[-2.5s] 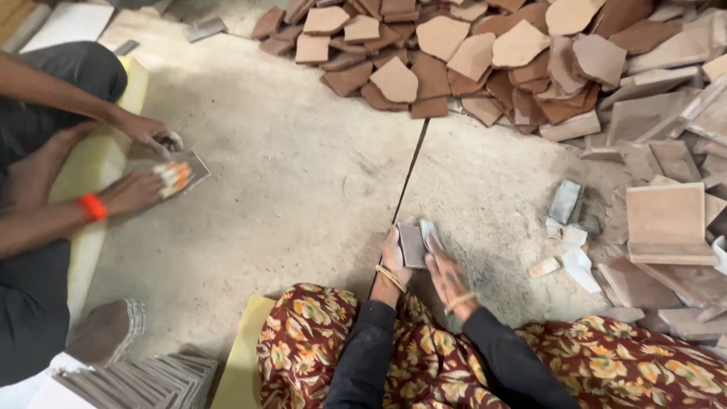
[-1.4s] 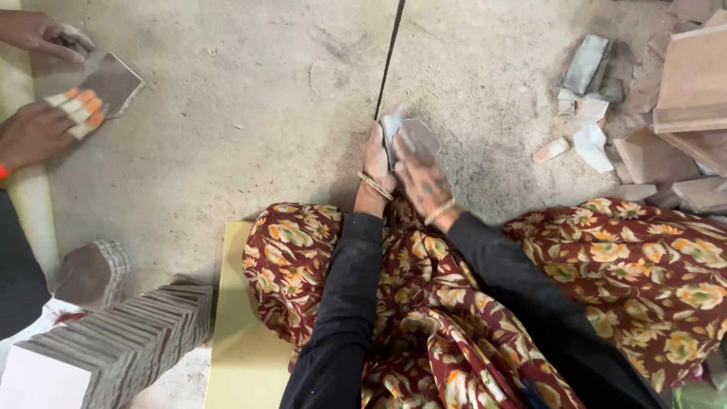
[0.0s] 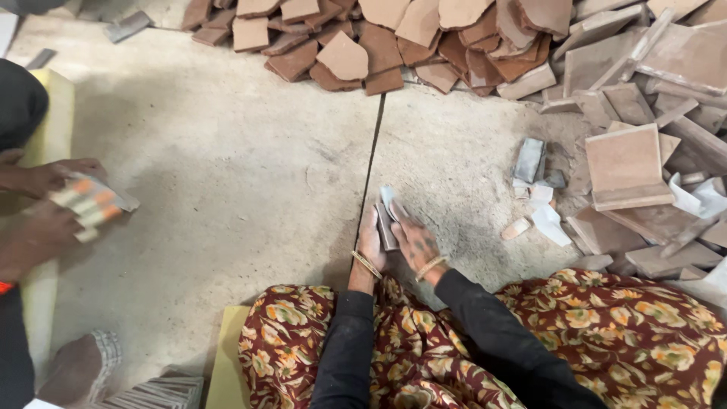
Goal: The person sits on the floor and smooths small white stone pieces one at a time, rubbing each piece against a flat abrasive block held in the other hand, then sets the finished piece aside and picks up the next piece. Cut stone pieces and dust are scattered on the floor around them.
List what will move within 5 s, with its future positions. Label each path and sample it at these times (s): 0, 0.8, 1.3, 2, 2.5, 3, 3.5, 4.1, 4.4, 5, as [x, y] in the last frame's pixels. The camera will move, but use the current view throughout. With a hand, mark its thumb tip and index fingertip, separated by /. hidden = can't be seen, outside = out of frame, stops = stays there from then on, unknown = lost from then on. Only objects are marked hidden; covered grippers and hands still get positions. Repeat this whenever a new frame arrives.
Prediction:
small brown shaped stone tile: [386, 227] [393, 207] [408, 232] [428, 231] [429, 236] [430, 238] [423, 247] [427, 253] [417, 244] [428, 248]
pale gray abrasive block: [391, 203] [427, 231] [456, 231] [478, 226] [440, 228] [442, 226] [457, 248] [430, 238] [432, 242] [440, 239]
left hand: [368, 205]/[389, 201] [370, 201]/[379, 195] [410, 230]/[396, 208] [429, 234]/[425, 222] [436, 250]/[430, 232] [437, 252]/[435, 237] [429, 255]/[432, 241] [440, 269]/[441, 254] [431, 264]/[434, 246] [437, 261]/[435, 252]
right hand: [393, 227]/[394, 206] [436, 246]/[435, 245] [471, 237]/[462, 230] [493, 240]/[490, 228] [447, 252]/[449, 233] [463, 258]/[448, 231] [477, 267]/[467, 247] [446, 269]/[436, 249] [448, 266]/[437, 248] [458, 266]/[447, 246]

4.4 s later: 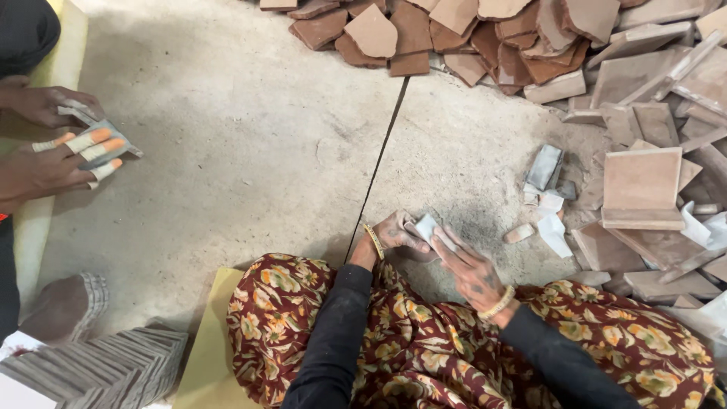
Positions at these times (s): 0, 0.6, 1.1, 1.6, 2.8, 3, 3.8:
small brown shaped stone tile: [413, 232] [424, 237] [428, 233] [424, 233] [435, 230] [433, 224] [429, 235]
pale gray abrasive block: [429, 229] [438, 228] [447, 226] [431, 220] [448, 199] [425, 216] [442, 213]
left hand: [425, 253]/[431, 236] [432, 251]/[431, 242] [434, 250]/[434, 237] [430, 253]/[443, 218] [435, 249]/[444, 214] [428, 249]/[445, 212] [429, 260]/[432, 231]
right hand: [442, 256]/[434, 236] [452, 258]/[444, 236] [474, 258]/[458, 240] [436, 253]/[434, 232] [453, 239]/[449, 208] [439, 247]/[433, 221] [451, 237]/[446, 217]

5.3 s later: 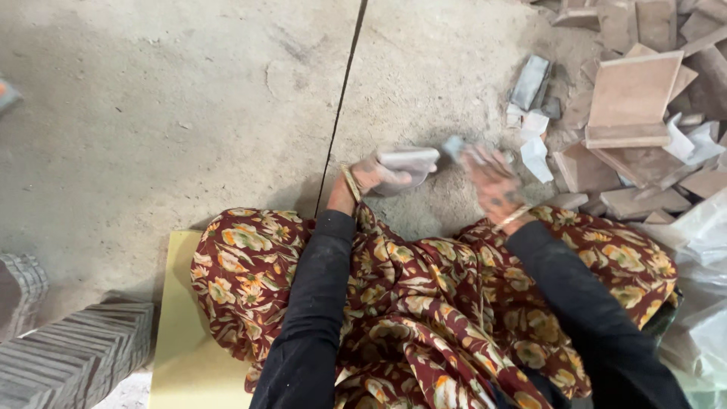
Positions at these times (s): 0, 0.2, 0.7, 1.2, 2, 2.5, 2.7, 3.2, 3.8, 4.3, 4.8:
small brown shaped stone tile: [408, 165] [412, 169] [378, 178] [377, 171] [415, 156] [402, 163] [405, 162] [399, 165] [397, 179] [409, 166] [404, 166]
pale gray abrasive block: [456, 148] [463, 143] [390, 158] [383, 151] [436, 138] [414, 147] [418, 149] [419, 157] [420, 170] [398, 179] [399, 181]
left hand: [410, 186]/[419, 157] [414, 188]/[427, 158] [392, 193]/[399, 174] [394, 187]/[405, 168] [419, 188]/[428, 140] [404, 179]/[410, 150] [407, 176]/[410, 153] [400, 179]/[402, 161] [404, 192]/[401, 169] [408, 189]/[408, 172] [405, 189]/[402, 170]
right hand: [481, 168]/[468, 147] [478, 176]/[469, 150] [406, 190]/[406, 166] [400, 177]/[401, 158] [439, 171]/[443, 148] [417, 180]/[420, 153] [423, 178]/[423, 152] [429, 177]/[430, 158] [426, 185]/[428, 178] [429, 196]/[408, 171] [409, 206]/[408, 177]

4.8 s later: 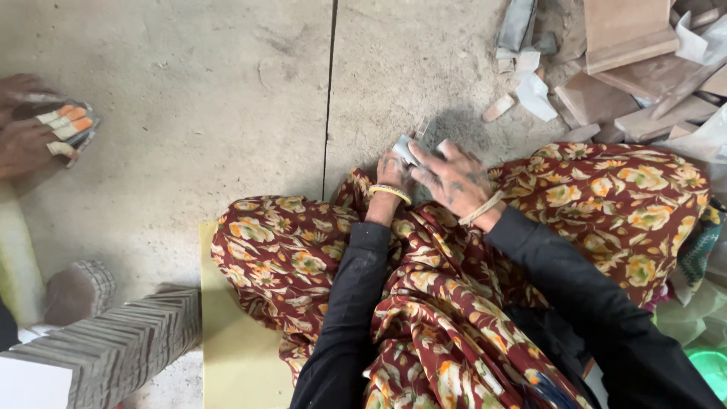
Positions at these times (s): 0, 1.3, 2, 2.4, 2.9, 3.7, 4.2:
small brown shaped stone tile: [416, 139] [410, 164] [410, 174] [412, 164] [415, 160] [415, 152] [416, 150]
pale gray abrasive block: [407, 150] [405, 143] [397, 152] [402, 141] [409, 135] [410, 116] [412, 115]
left hand: [421, 162]/[415, 143] [418, 170]/[414, 162] [425, 175]/[414, 154] [424, 170]/[417, 164] [417, 169]/[410, 156] [419, 169]/[409, 149] [419, 160]/[410, 144]
right hand: [421, 172]/[415, 144] [405, 151]/[415, 135] [401, 150]/[409, 138] [406, 138]/[409, 130] [408, 135]/[416, 122] [409, 117]/[418, 104] [410, 113]/[416, 102]

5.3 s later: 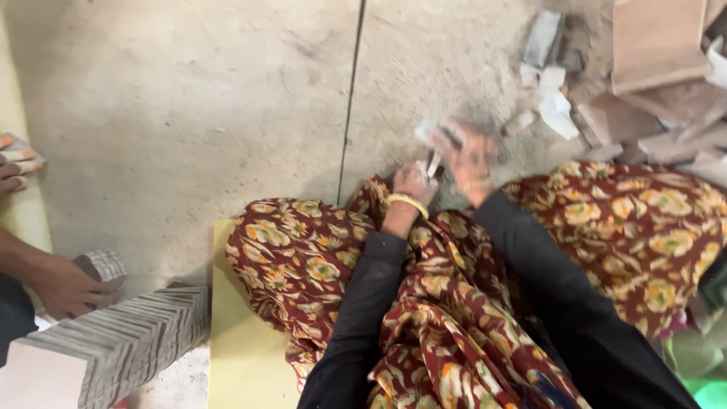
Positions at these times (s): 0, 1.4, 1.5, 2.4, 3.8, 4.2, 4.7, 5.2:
small brown shaped stone tile: [434, 164] [424, 169] [425, 171] [431, 171] [454, 156] stops
pale gray abrasive block: [432, 134] [426, 141] [430, 144] [440, 135] [444, 120] [464, 104] [468, 99] [444, 126]
left hand: [437, 176]/[431, 155] [426, 181]/[423, 165] [427, 181]/[426, 169] [435, 185]/[427, 171] [450, 168]/[448, 164] [479, 153]/[479, 148] [482, 153]/[483, 143] [457, 169]/[453, 162]
right hand: [432, 136]/[439, 125] [423, 144]/[435, 127] [423, 146]/[436, 128] [436, 135]/[446, 122] [449, 120]/[456, 115] [462, 100]/[467, 92] [468, 93]/[473, 86] [451, 123]/[457, 123]

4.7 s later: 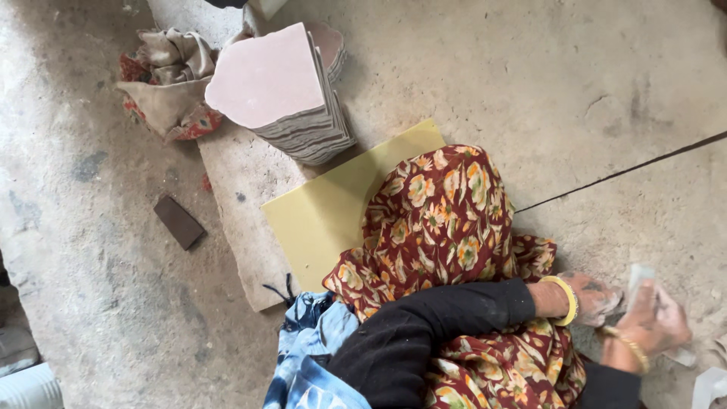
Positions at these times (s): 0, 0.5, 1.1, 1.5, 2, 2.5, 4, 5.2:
small brown shaped stone tile: [568, 296] [567, 296] [559, 288] [552, 288] [556, 289] [566, 286] [558, 283] [557, 285]
pale gray abrasive block: [641, 286] [608, 279] [615, 279] [618, 295] [625, 303] [619, 308] [624, 299] [631, 296]
left hand: [589, 322]/[597, 317] [556, 304]/[557, 296] [534, 295]/[546, 277] [529, 294]/[536, 277] [540, 294]/[558, 281] [549, 282]/[550, 276] [539, 277]/[543, 266] [544, 284]/[553, 278]
right hand: [650, 285]/[657, 285] [618, 286]/[616, 290] [623, 282]/[624, 284] [614, 295]/[625, 297] [624, 301]/[643, 309] [616, 306]/[637, 312] [621, 304]/[641, 307] [623, 293]/[647, 299]

